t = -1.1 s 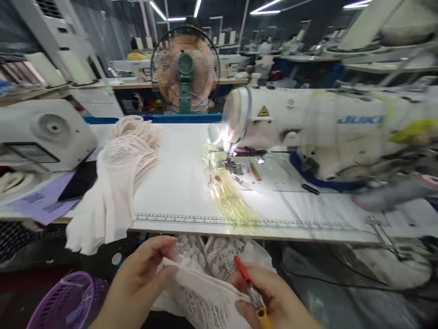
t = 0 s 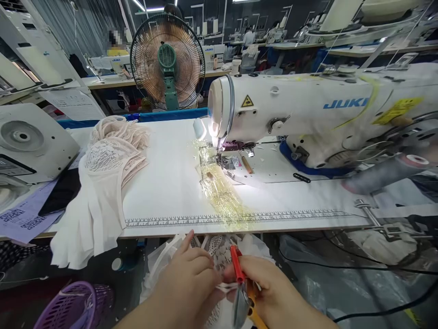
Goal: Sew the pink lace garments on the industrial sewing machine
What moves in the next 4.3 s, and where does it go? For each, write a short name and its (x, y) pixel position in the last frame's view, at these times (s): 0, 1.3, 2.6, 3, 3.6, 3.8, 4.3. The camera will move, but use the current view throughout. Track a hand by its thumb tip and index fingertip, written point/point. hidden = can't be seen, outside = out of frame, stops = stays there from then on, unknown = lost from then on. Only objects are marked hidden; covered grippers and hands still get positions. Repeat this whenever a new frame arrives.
scissors with red and orange handles: (242, 291) hidden (251, 286) (241, 260) (277, 251) (259, 252) (258, 245)
pink lace garment: (220, 309) (181, 294) (187, 306) (186, 287) (235, 275) (239, 279) (234, 275)
left hand: (218, 283)/(222, 291) (174, 286)/(179, 293) (160, 276)/(159, 280) (161, 245)/(160, 235) (223, 255)/(227, 216) (231, 259)/(236, 219) (231, 263)/(236, 263)

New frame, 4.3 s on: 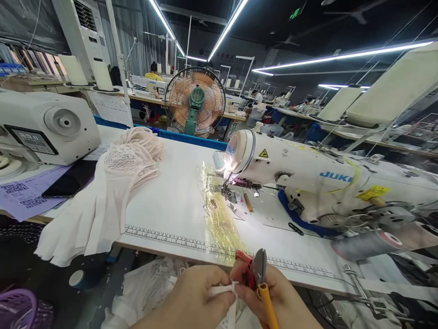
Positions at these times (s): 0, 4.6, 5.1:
scissors with red and orange handles: (260, 281) (272, 263) (293, 252)
pink lace garment: (231, 309) (194, 249) (168, 261)
right hand: (234, 287)/(236, 287) (255, 254)/(253, 252) unknown

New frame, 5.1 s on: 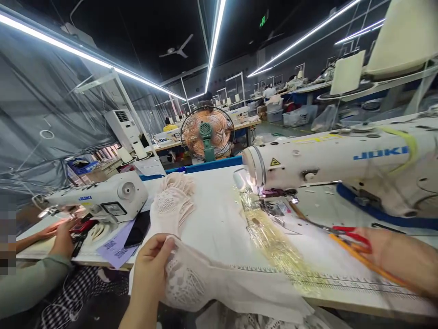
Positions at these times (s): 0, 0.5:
scissors with red and orange handles: (365, 263) (381, 237)
left hand: (174, 236)/(171, 238) (173, 257)/(168, 257)

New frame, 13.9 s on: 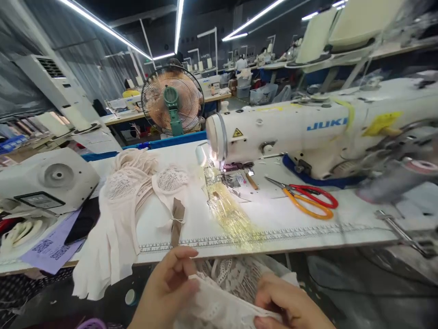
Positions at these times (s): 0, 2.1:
pink lace garment: (222, 309) (249, 314)
left hand: (199, 278)/(195, 255) (200, 284)/(194, 293)
right hand: (251, 314)/(265, 323) (296, 291)/(288, 289)

